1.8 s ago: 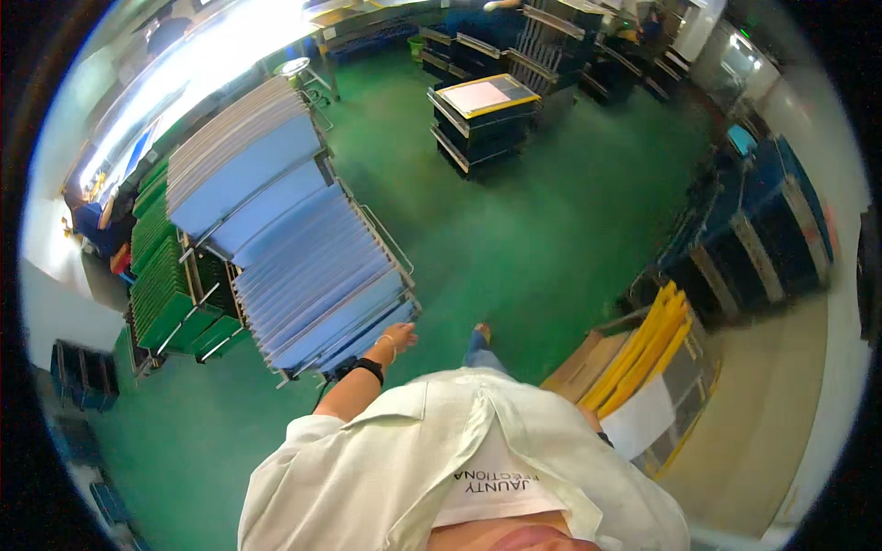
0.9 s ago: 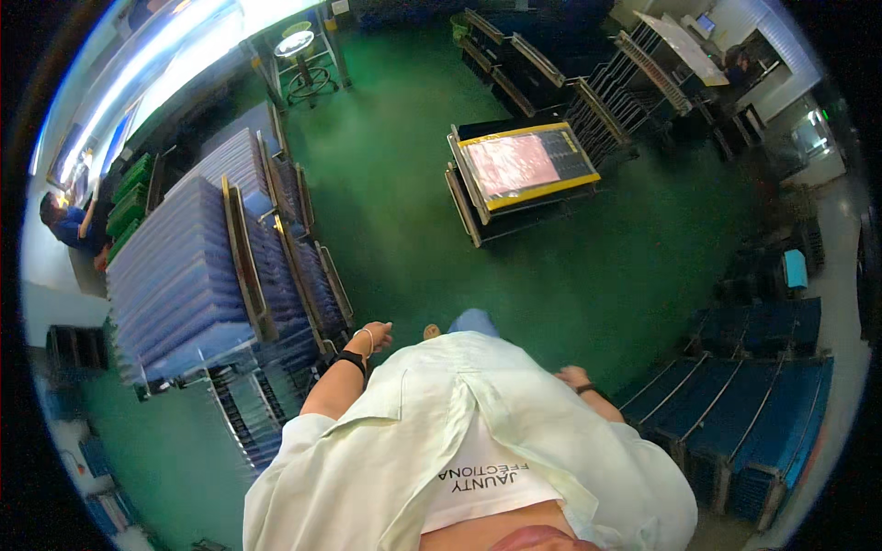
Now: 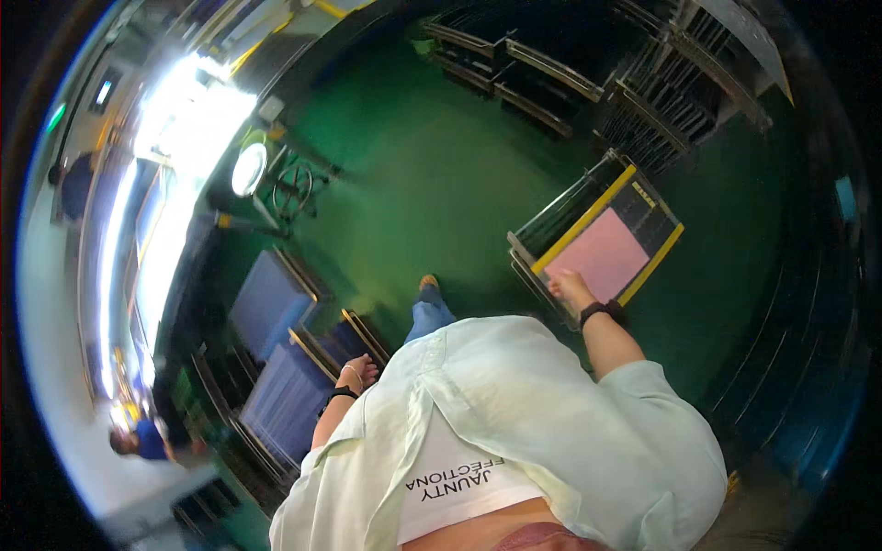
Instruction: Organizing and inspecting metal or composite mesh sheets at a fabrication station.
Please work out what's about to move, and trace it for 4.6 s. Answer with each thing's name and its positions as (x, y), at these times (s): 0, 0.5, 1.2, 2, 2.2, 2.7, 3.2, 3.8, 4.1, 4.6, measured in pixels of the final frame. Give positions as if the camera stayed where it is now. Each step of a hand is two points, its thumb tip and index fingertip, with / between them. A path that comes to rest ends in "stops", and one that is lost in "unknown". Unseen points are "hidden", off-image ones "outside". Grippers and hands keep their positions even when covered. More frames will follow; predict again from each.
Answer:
metal rack of dark panels with yellow-edged cover and pink paper: (598, 241) (598, 241) (594, 247) (564, 253) (559, 235) (505, 191) (467, 150) (449, 127) (447, 123) (435, 118)
left hand: (367, 352)/(373, 357) (417, 158)/(415, 161) (542, 215)/(539, 225) (547, 211)/(546, 218) (531, 199)/(530, 206) (481, 175)/(482, 182) (438, 143)/(440, 150) (423, 129)/(425, 136) (418, 129)/(419, 136) (360, 165)/(361, 177)
right hand: (555, 276)/(553, 278) (520, 297)/(514, 299) (496, 278)/(492, 295) (491, 284)/(492, 295) (468, 271)/(476, 283) (432, 246)/(437, 251) (379, 200)/(384, 206) (349, 175)/(345, 180) (347, 172)/(344, 173) (356, 163)/(348, 171)

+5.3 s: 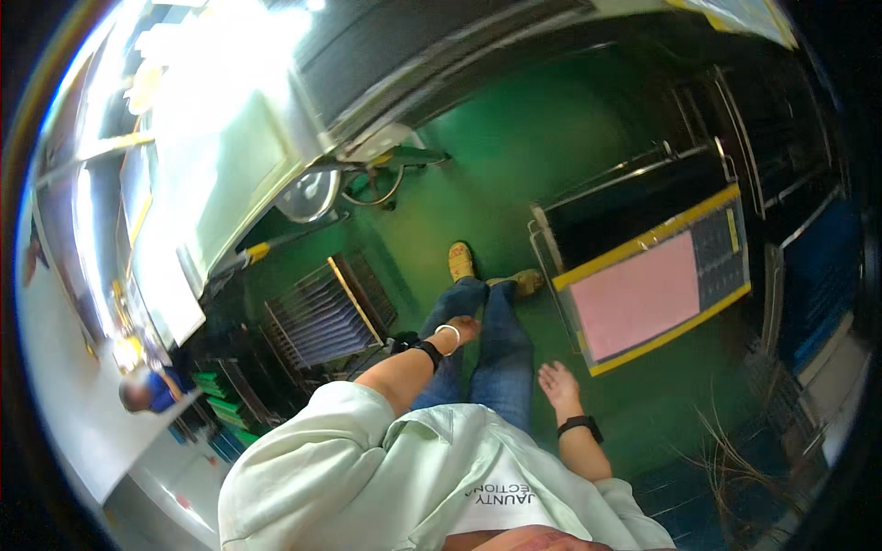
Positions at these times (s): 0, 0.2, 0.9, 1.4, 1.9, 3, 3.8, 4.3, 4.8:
metal rack of pale blue boards: hidden hidden (353, 466) (353, 466) (353, 466) (346, 456) (371, 446) (368, 440) (377, 438)
left hand: (470, 326)/(475, 322) (434, 328)/(437, 326) (446, 378)/(450, 377) (446, 395)/(458, 393) (448, 401)/(459, 396) (427, 456)/(426, 448) (418, 454)/(422, 442) (410, 445)/(413, 434) (409, 444)/(412, 432)
right hand: (559, 366)/(553, 362) (524, 350)/(519, 347) (544, 293)/(540, 293) outside unknown

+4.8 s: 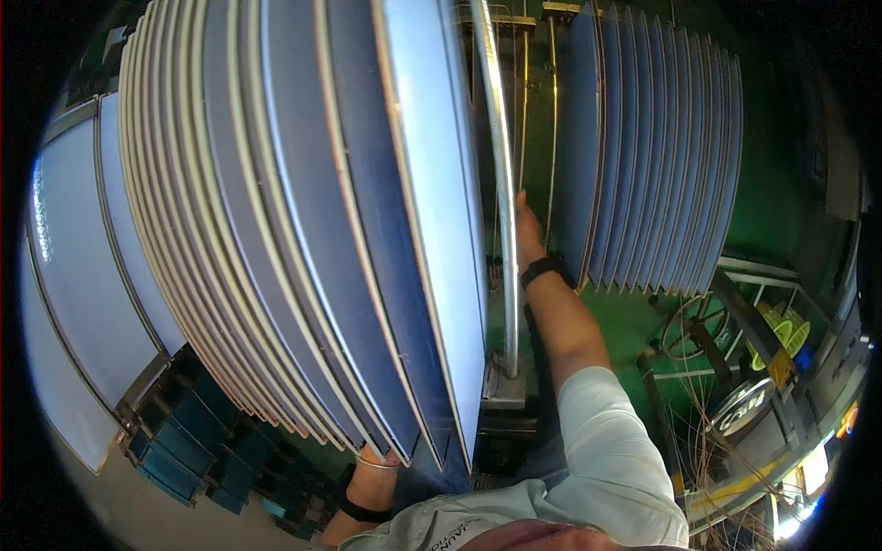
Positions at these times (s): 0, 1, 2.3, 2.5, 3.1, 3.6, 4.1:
metal rack of pale blue boards: (324, 220) (284, 196) (296, 158) (309, 150) (300, 163) stops
left hand: (366, 390)/(381, 368) (358, 382)/(367, 364) (241, 175)/(266, 179) (244, 175)/(270, 183) (281, 347)/(300, 342) (383, 448)/(393, 432) (455, 466)/(456, 447)
right hand: (520, 191)/(509, 205) (572, 318)/(548, 294) (538, 150)/(511, 172) (554, 165)/(532, 191) (517, 449)/(510, 452) (489, 509)/(484, 498) (524, 519)/(521, 511)

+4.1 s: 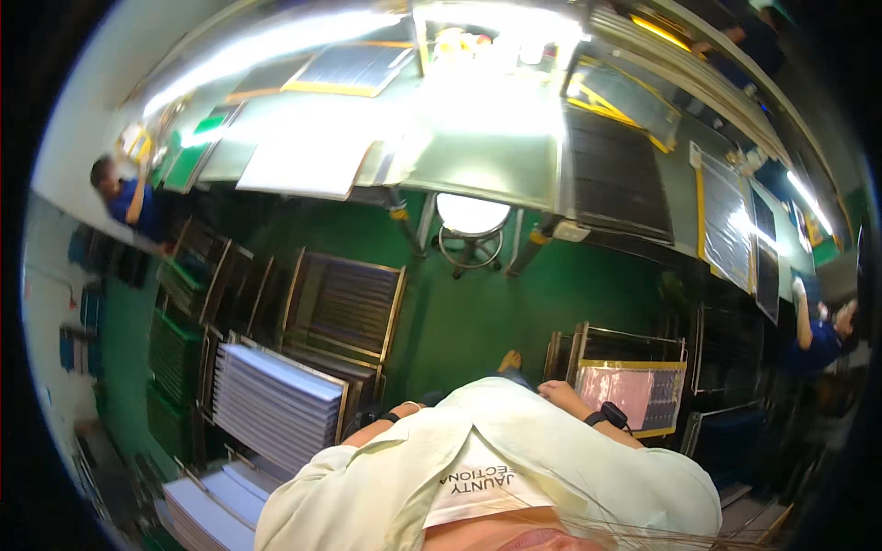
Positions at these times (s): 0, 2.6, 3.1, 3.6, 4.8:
round metal stool: (473, 220) (468, 282) hidden hidden hidden
left hand: (427, 424)/(427, 422) (420, 168)/(410, 151) (391, 179)/(381, 159) (406, 176)/(396, 159) (563, 216)/(583, 198)
right hand: (540, 387)/(538, 389) (457, 303)/(466, 301) (430, 282)/(434, 285) (582, 287)/(582, 287) (572, 220)/(581, 205)

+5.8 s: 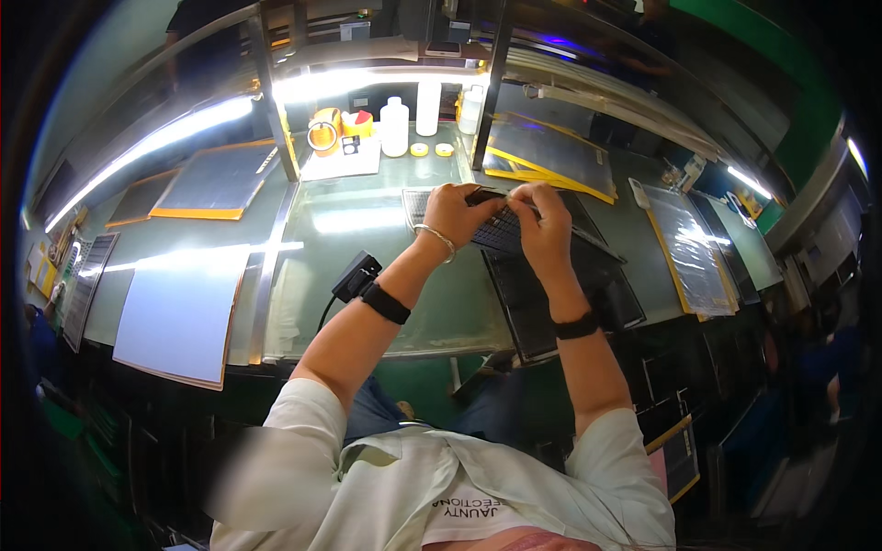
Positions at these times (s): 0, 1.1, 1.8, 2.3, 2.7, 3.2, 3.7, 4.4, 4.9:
black mesh sheet: (503, 227) (523, 220) (375, 106) (352, 133) (421, 191) (452, 235) (466, 262) (432, 232) (356, 223)
clear plastic edge strips: hidden hidden hidden (513, 231) hidden hidden hidden (614, 166) (709, 319)
left hand: (497, 205)/(490, 200) (482, 184)/(482, 188) (246, 23)/(253, 12) (161, 177)/(156, 180) (406, 89)/(400, 68) (445, 82)/(436, 81) (454, 120)/(456, 120) (360, 99)/(356, 109) (246, 144)/(254, 147)
right hand: (516, 199)/(521, 195) (627, 155)/(617, 161) (597, 214)/(587, 211) (528, 131)/(523, 135) (445, 80)/(435, 55) (464, 97)/(472, 94) (468, 107)/(482, 100) (638, 148)/(647, 146) (749, 278)/(743, 264)

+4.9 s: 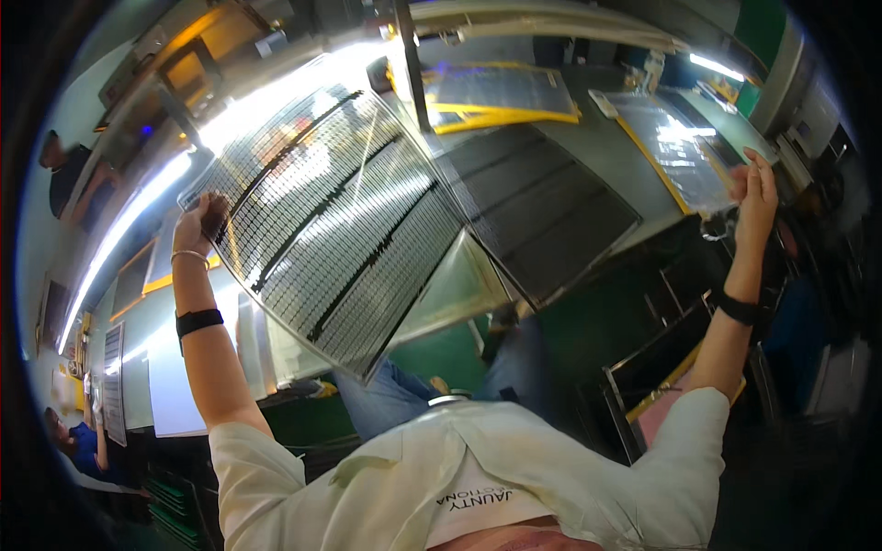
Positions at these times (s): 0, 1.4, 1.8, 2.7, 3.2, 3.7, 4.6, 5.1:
black mesh sheet: (331, 227) (350, 309) stops
black mesh sheet: (535, 209) (468, 144) (461, 181) (476, 170) (479, 150) (361, 112) (357, 153) (344, 205)
clear plastic edge strips: (717, 220) (543, 160) (532, 168) (517, 178) (591, 134) (715, 167) (523, 191) hidden
left hand: (205, 197)/(213, 197) (450, 64)/(445, 57) (445, 90)/(444, 94) (467, 110)/(462, 115) (443, 106)/(439, 113) (181, 88)/(194, 80) (212, 244)/(215, 243) (310, 88)/(305, 85)
right hand: (748, 166)/(737, 153) (471, 40)/(475, 31) (462, 85)/(462, 82) (491, 59)/(496, 68) (629, 55)/(627, 65) (747, 161)/(744, 153) (530, 78)/(527, 79) (352, 46)/(340, 40)

